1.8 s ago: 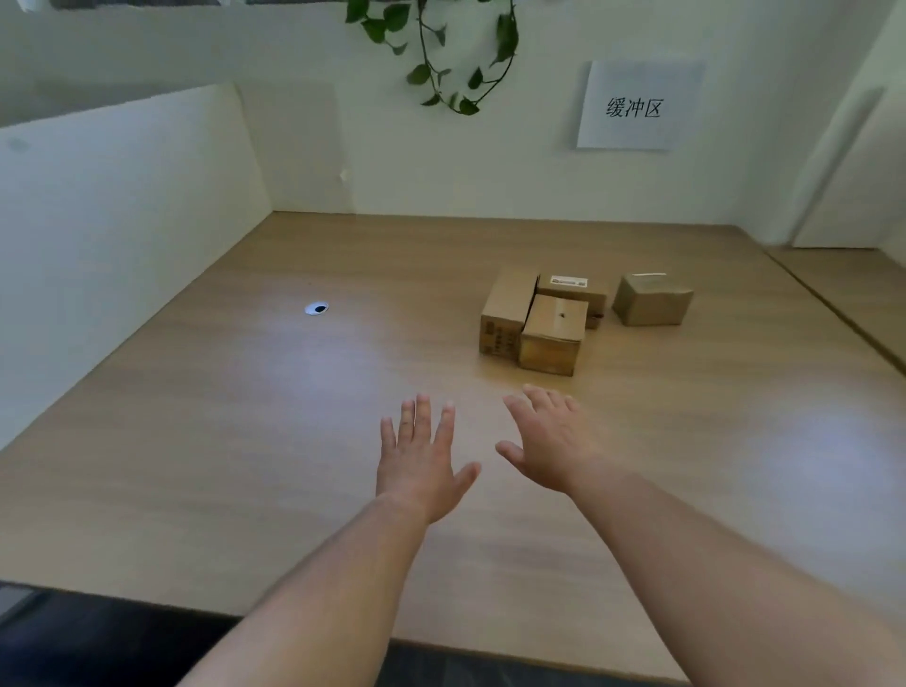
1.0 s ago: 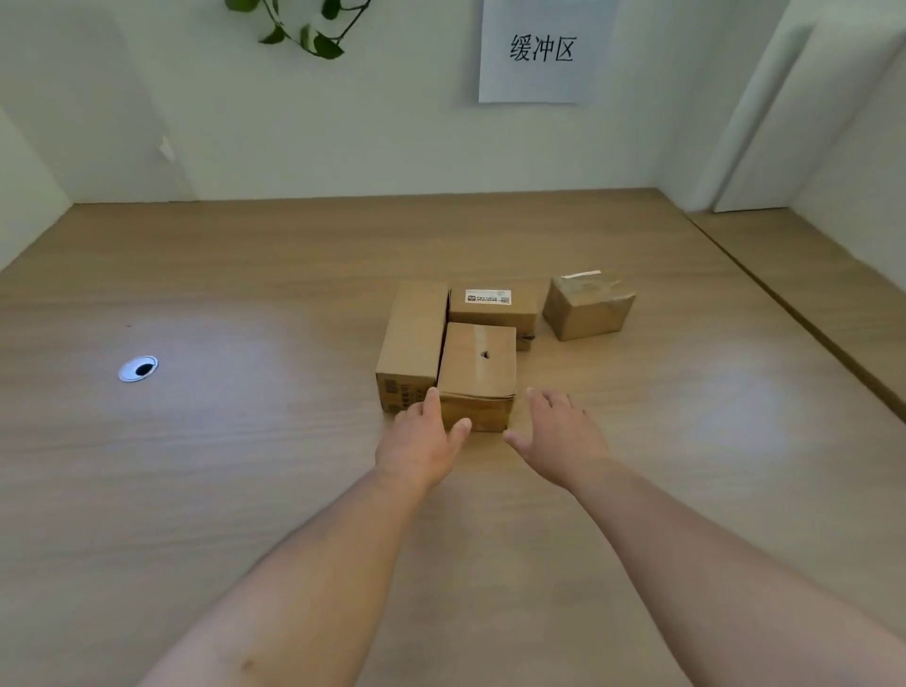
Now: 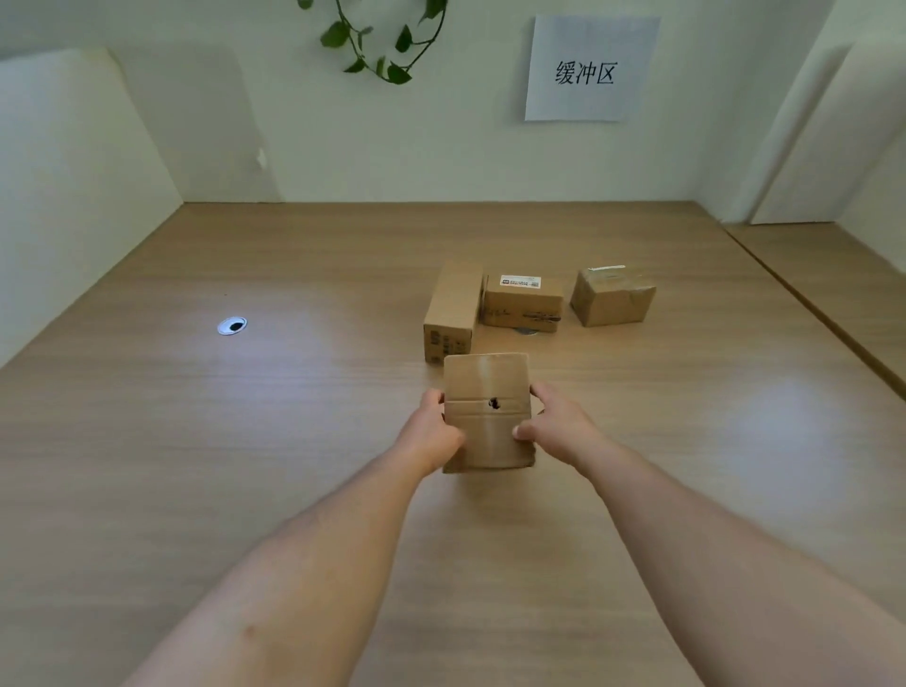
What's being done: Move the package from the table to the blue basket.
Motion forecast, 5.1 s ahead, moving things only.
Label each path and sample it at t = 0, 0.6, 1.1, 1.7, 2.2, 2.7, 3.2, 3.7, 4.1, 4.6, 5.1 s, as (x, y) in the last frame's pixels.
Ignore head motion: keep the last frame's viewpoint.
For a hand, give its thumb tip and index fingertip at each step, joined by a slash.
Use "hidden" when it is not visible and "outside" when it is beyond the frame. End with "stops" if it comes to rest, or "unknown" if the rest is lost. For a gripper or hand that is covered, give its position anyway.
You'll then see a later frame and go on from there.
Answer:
small cardboard box with a hole: (488, 411) (377, 516) (192, 647) outside outside outside outside outside outside outside outside
left hand: (462, 434)/(451, 398) (322, 505)/(313, 511) outside/(106, 612) outside outside outside outside outside outside outside outside
right hand: (513, 429)/(518, 387) (419, 476)/(425, 491) (249, 642)/(213, 564) outside outside outside outside outside outside outside outside

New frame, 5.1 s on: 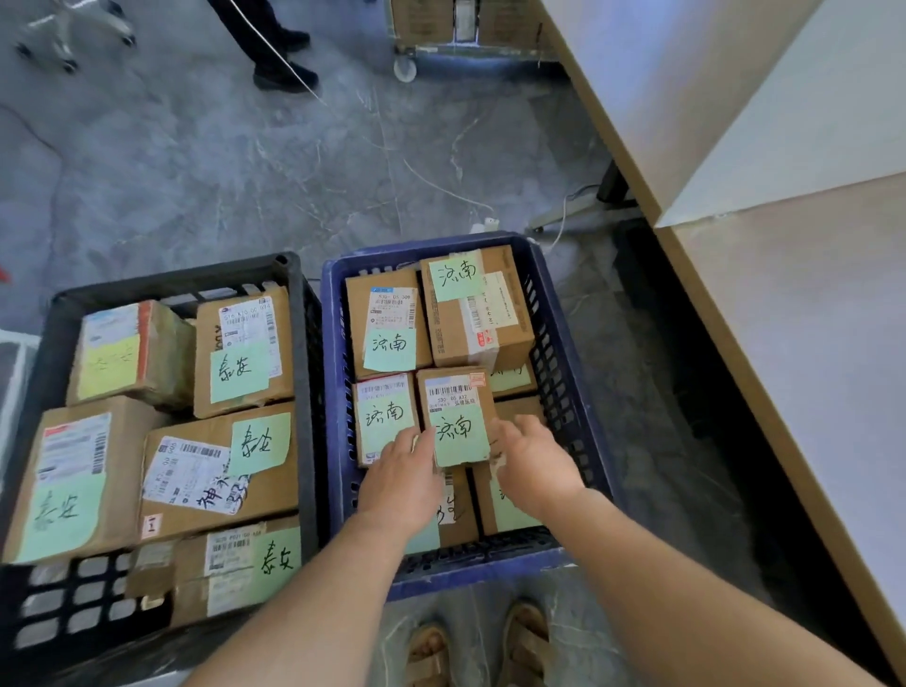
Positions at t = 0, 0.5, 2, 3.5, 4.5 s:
left hand: (437, 464)/(433, 414) (610, 502)/(593, 400) unknown
right hand: (513, 462)/(496, 412) (650, 522)/(694, 428) unknown

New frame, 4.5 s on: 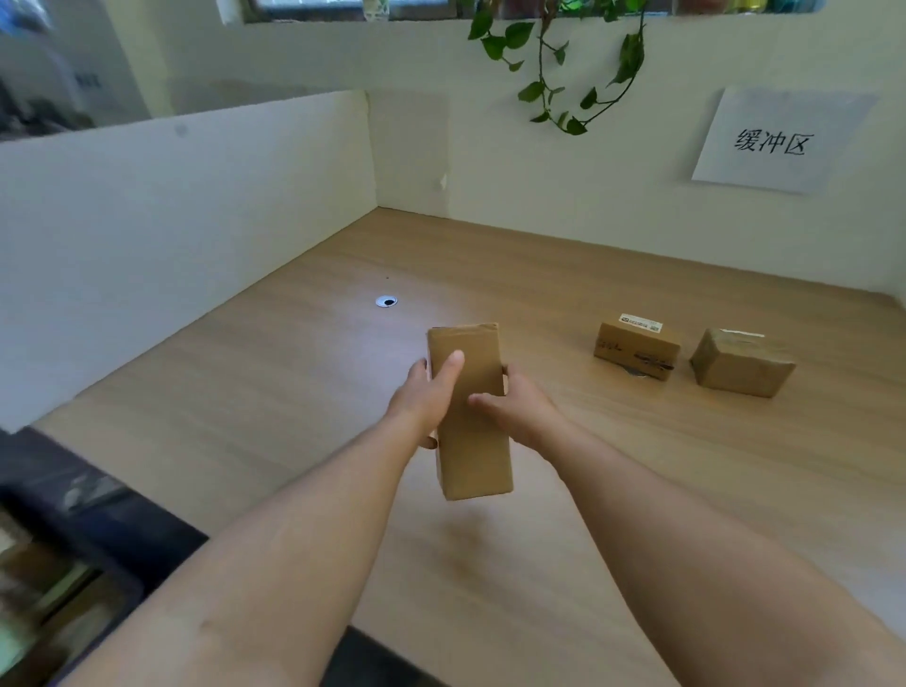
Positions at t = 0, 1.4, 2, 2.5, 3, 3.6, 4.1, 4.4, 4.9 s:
long narrow cardboard box: (470, 411) outside outside (6, 599) (48, 600) (42, 596) stops
left hand: (458, 352)/(432, 361) outside outside (23, 651)/outside (53, 657)/(53, 636) outside outside (75, 498)/(72, 443) (273, 454)/(271, 399)
right hand: (469, 392)/(490, 368) outside outside (63, 601)/(26, 579) (84, 612)/(66, 597) (11, 587)/(9, 565) (12, 524)/(29, 469) (109, 490)/(143, 433) (306, 452)/(343, 409)

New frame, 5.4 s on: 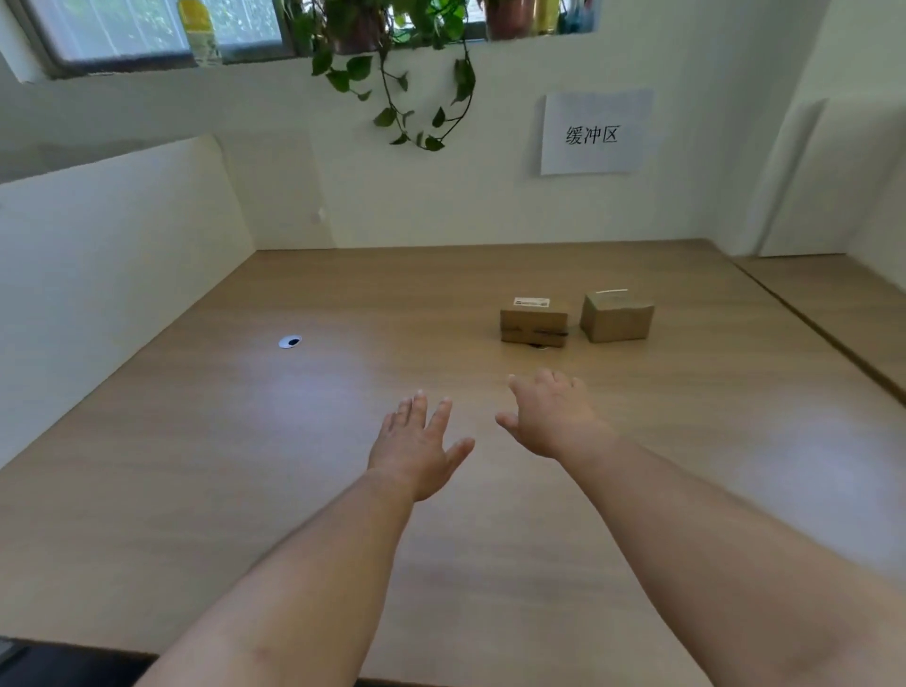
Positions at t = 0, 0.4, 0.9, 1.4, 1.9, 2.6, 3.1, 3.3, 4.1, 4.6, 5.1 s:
flat cardboard box with white label: (534, 322) (534, 322) (534, 322) (535, 322) (525, 375) (403, 455) (67, 619) outside outside outside outside
left hand: (468, 435)/(444, 391) (525, 382)/(502, 346) (531, 318)/(506, 296) (515, 303)/(490, 304) (497, 360)/(482, 367) (360, 435)/(345, 436) outside outside outside outside outside
right hand: (496, 408)/(512, 384) (563, 373)/(584, 365) (566, 324)/(588, 329) (552, 315)/(574, 299) (552, 355)/(576, 339) (426, 418)/(431, 407) (78, 563)/(99, 562) outside outside outside outside

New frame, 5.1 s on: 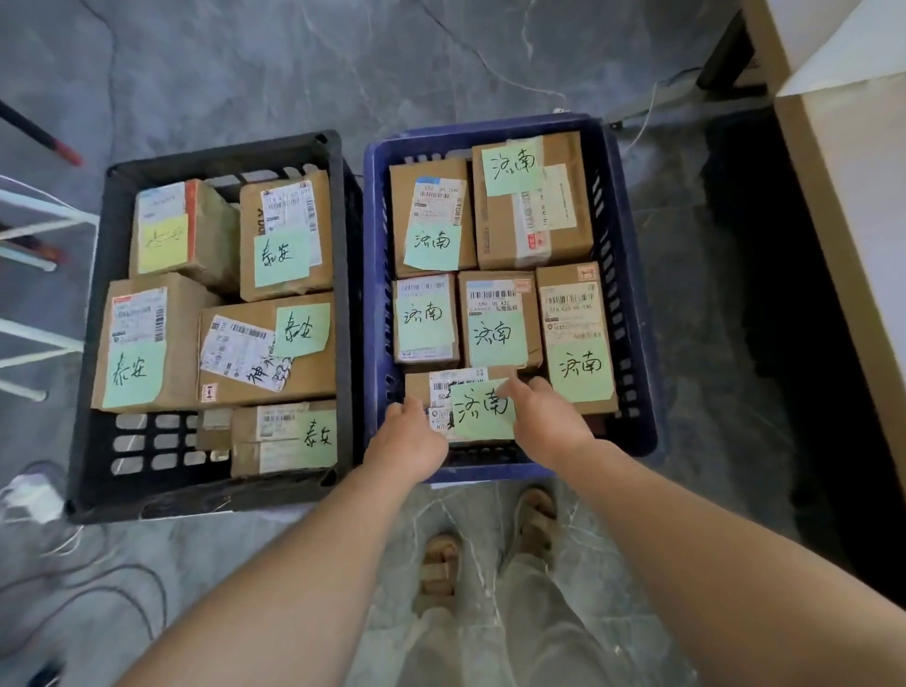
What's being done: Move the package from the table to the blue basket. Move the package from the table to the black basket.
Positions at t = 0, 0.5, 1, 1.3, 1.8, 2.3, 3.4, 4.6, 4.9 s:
left hand: (429, 432)/(420, 402) (429, 428)/(430, 407) (435, 395)/(423, 320) (497, 408)/(479, 279) outside unknown
right hand: (531, 416)/(500, 381) (517, 420)/(488, 399) (550, 401)/(534, 363) (621, 426)/(616, 362) outside unknown

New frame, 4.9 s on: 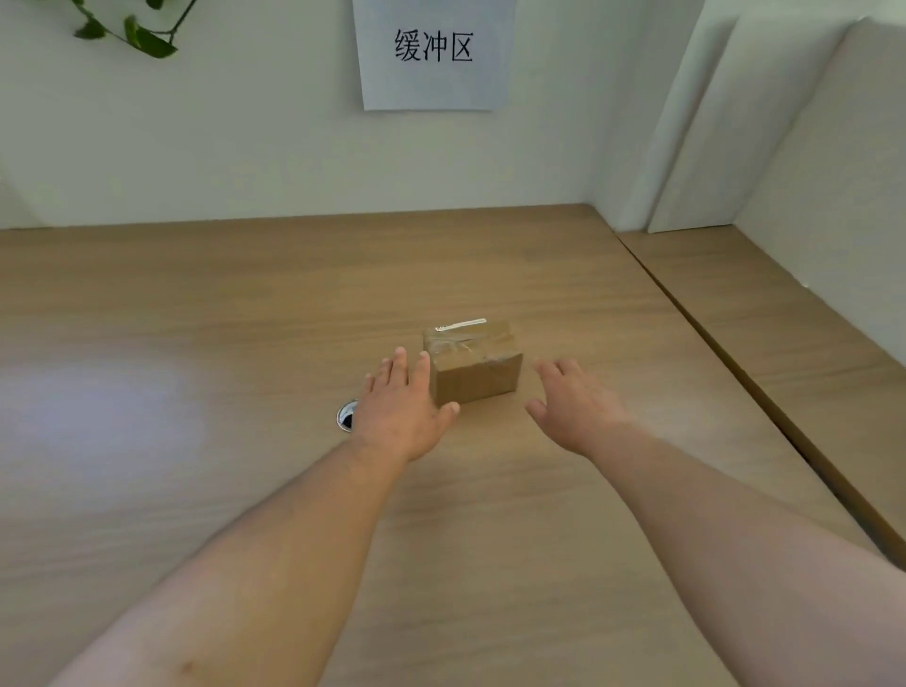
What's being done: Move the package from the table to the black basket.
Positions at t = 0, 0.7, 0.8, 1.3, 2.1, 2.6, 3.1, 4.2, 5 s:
cardboard box with clear tape: (473, 361) (470, 372) (469, 389) (452, 488) outside outside hidden hidden hidden
left hand: (453, 396)/(419, 343) (439, 365)/(422, 349) (436, 381)/(418, 358) (409, 506)/(374, 449) outside outside unknown
right hand: (526, 395)/(535, 361) (487, 367)/(517, 345) (487, 378)/(517, 360) (495, 490)/(526, 425) outside outside unknown

